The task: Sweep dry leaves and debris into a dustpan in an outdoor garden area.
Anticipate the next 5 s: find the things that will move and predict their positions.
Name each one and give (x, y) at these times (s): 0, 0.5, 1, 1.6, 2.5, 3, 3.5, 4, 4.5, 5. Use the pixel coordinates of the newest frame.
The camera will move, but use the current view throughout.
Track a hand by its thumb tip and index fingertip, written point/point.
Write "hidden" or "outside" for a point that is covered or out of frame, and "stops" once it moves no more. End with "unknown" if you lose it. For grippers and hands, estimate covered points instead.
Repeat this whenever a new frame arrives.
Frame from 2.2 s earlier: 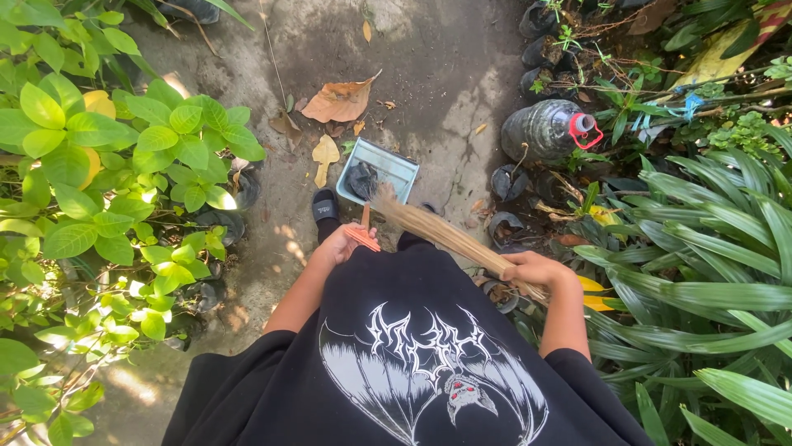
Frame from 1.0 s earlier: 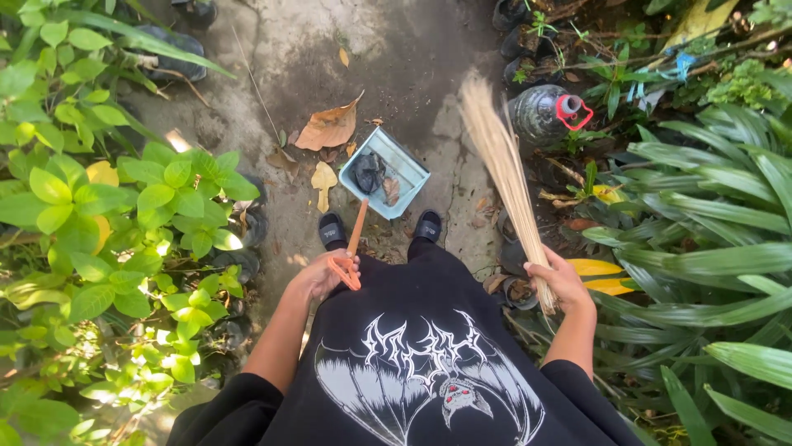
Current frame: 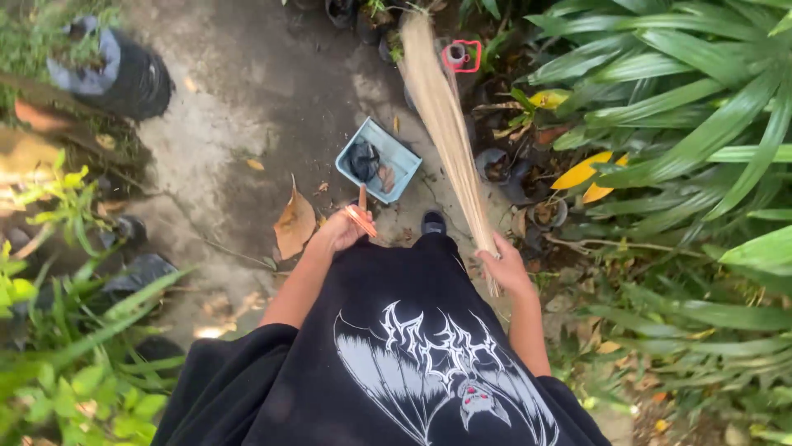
light blue dustpan with orange handle: (377, 165) (359, 138) (352, 129) (348, 126) (352, 138) (357, 144) (377, 148) (421, 176) (451, 198) (455, 182)
straw stick broom: (452, 149) (413, 137) (397, 132) (408, 158) (420, 182) (421, 214) (456, 252) (490, 286) (504, 283) (503, 274)
left hand: (361, 208)/(364, 212) (340, 172)/(341, 175) (336, 163)/(341, 166) (334, 163)/(339, 166) (333, 179)/(338, 181) (328, 186)/(334, 189) (333, 187)/(336, 193) (372, 204)/(373, 208) (414, 216)/(414, 221) (412, 185)/(411, 189)
right hand: (477, 255)/(484, 231) (446, 245)/(457, 227) (415, 192)/(424, 185) (435, 211)/(441, 206) (442, 246)/(444, 241) (453, 283)/(453, 278) (442, 336)/(438, 336) (449, 342)/(443, 342) (470, 350)/(490, 344) (460, 330)/(479, 324)

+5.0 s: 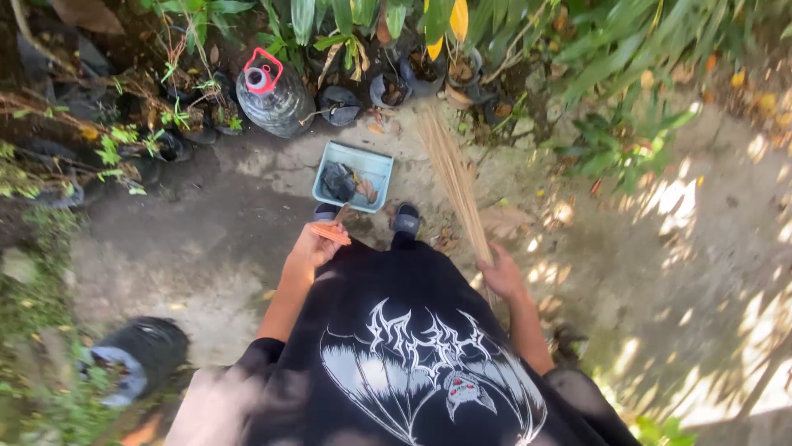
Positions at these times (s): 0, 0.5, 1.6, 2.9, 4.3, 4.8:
light blue dustpan with orange handle: (353, 181) (326, 175) (320, 185) (310, 181) stops
straw stick broom: (458, 192) (404, 211) (372, 226) (372, 212) (371, 222) (366, 215)
left hand: (333, 222)/(336, 224) (283, 210)/(286, 216) (271, 207)/(277, 213) (290, 222)/(297, 227) (287, 226)/(293, 230) (287, 228)/(295, 232)
right hand: (478, 264)/(487, 241) (389, 292)/(411, 274) (358, 302)/(381, 283) (407, 258)/(414, 238) (418, 277)/(422, 255) (402, 263)/(408, 246)

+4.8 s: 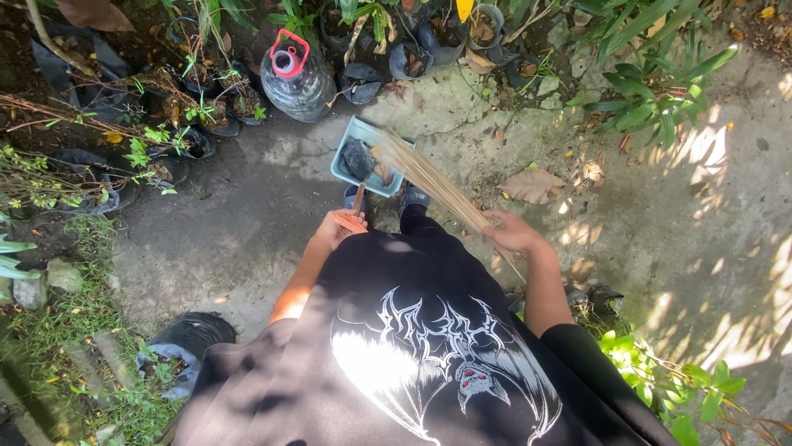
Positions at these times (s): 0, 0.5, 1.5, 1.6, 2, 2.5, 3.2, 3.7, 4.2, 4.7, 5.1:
light blue dustpan with orange handle: (369, 161) (372, 164) (372, 167) (372, 167) (372, 166) (375, 166) (417, 188) (417, 188) (417, 188) (417, 181) (425, 164)
straw stick broom: (438, 188) (444, 176) (448, 210) (447, 210) (452, 178) (455, 218) (488, 246) (488, 263) (474, 270) (466, 263) (518, 263)
left hand: (353, 210)/(360, 213) (354, 208)/(361, 210) (348, 200)/(355, 202) (347, 200)/(354, 202) (345, 197)/(354, 201) (340, 200)/(353, 208) (540, 314)/(553, 327) (555, 341)/(540, 364) (358, 190)/(345, 190) (362, 198)/(355, 215) (367, 186)/(374, 197)
right hand: (483, 232)/(483, 215) (478, 228)/(481, 211) (503, 255)/(497, 235) (508, 258)/(502, 237) (481, 242)/(485, 222) (489, 274)/(489, 255) (467, 304)/(477, 295) (461, 314)/(469, 306) (424, 336)/(415, 334) (437, 332)/(424, 328) (490, 319)/(486, 321)

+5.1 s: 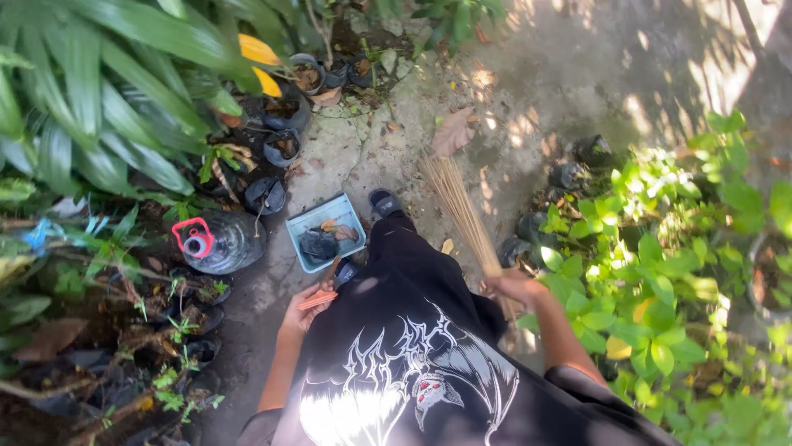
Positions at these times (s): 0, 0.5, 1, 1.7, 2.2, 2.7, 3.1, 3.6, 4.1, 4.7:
light blue dustpan with orange handle: (327, 237) (308, 212) (303, 244) (400, 369) (470, 370) (520, 308) (540, 283) (544, 262) (535, 264) (521, 244)
straw stick broom: (468, 225) (396, 132) (347, 148) (373, 220) (387, 235) (415, 227) (431, 212) (459, 190) (474, 200) (485, 169)
left hand: (317, 280)/(331, 281) (327, 278)/(333, 277) (390, 289)/(396, 286) (486, 336)/(486, 333) (539, 314)/(536, 313) (584, 240)/(576, 241) (584, 232)/(579, 230) (572, 241)/(576, 237) (554, 233)/(558, 229) (533, 219)/(537, 216)
right hand: (487, 286)/(489, 288) (481, 128)/(470, 118) (427, 111)/(415, 104) (443, 169)/(414, 164) (454, 167)/(423, 169) (463, 151)/(434, 160) (480, 147)/(447, 152) (518, 152)/(490, 148) (524, 155)/(499, 158) (522, 113)/(495, 120)

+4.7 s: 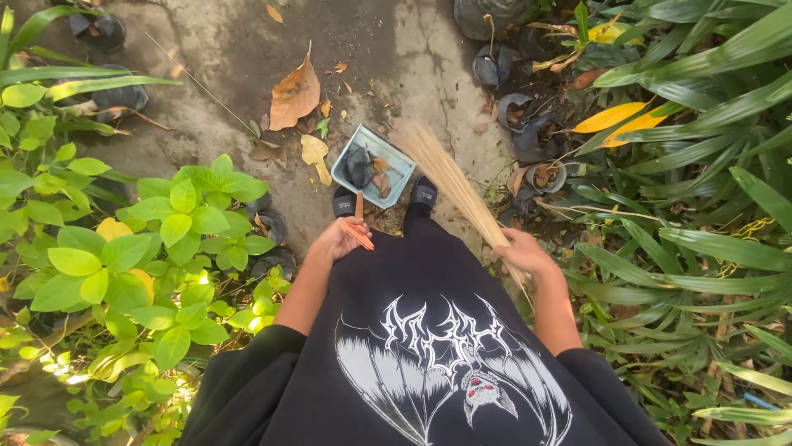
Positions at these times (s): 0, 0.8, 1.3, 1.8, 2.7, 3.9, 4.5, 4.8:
straw stick broom: (460, 195) (469, 200) (456, 214) (484, 180) (483, 182) (463, 223) (470, 215) (486, 202)
right hand: (493, 252)/(494, 233) (504, 260)/(504, 238) (501, 264)/(496, 241) (502, 252)/(502, 229) (499, 255)/(499, 233) (508, 284)/(498, 268) (508, 276)/(498, 261) (507, 268)/(500, 251)

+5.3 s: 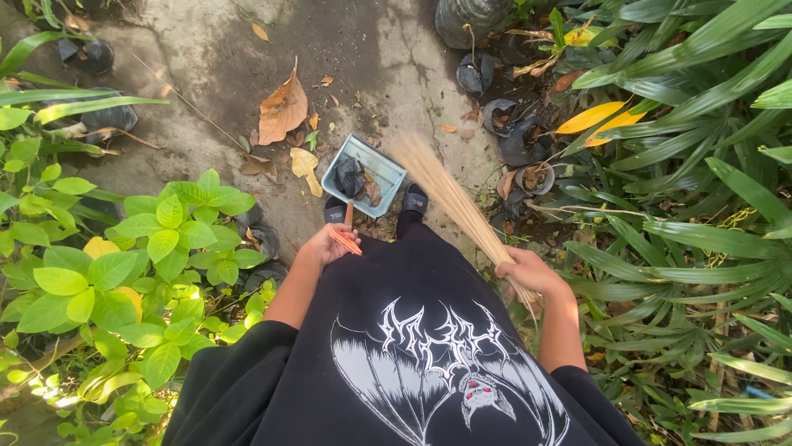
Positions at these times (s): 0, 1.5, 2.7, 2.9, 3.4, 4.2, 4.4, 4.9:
light blue dustpan with orange handle: (363, 180) (361, 181) (362, 181) (361, 180) (363, 183) (365, 183) (358, 185) (287, 181)
straw stick broom: (464, 216) (456, 189) (453, 195) (453, 211) (455, 197) (479, 176) (484, 164) (398, 189)
left hand: (351, 225)/(354, 229) (350, 226)/(354, 230) (349, 227)/(353, 230) (349, 226)/(353, 230) (350, 227)/(354, 231) (348, 230)/(350, 234) (329, 240)/(331, 246) (267, 267)/(270, 277)
right hand: (500, 268)/(492, 252) (485, 246)/(480, 240) (494, 252)/(485, 234) (488, 254)/(479, 241) (488, 252)/(481, 236) (508, 251)/(505, 226) (501, 245)/(501, 223) (414, 223)/(412, 227)

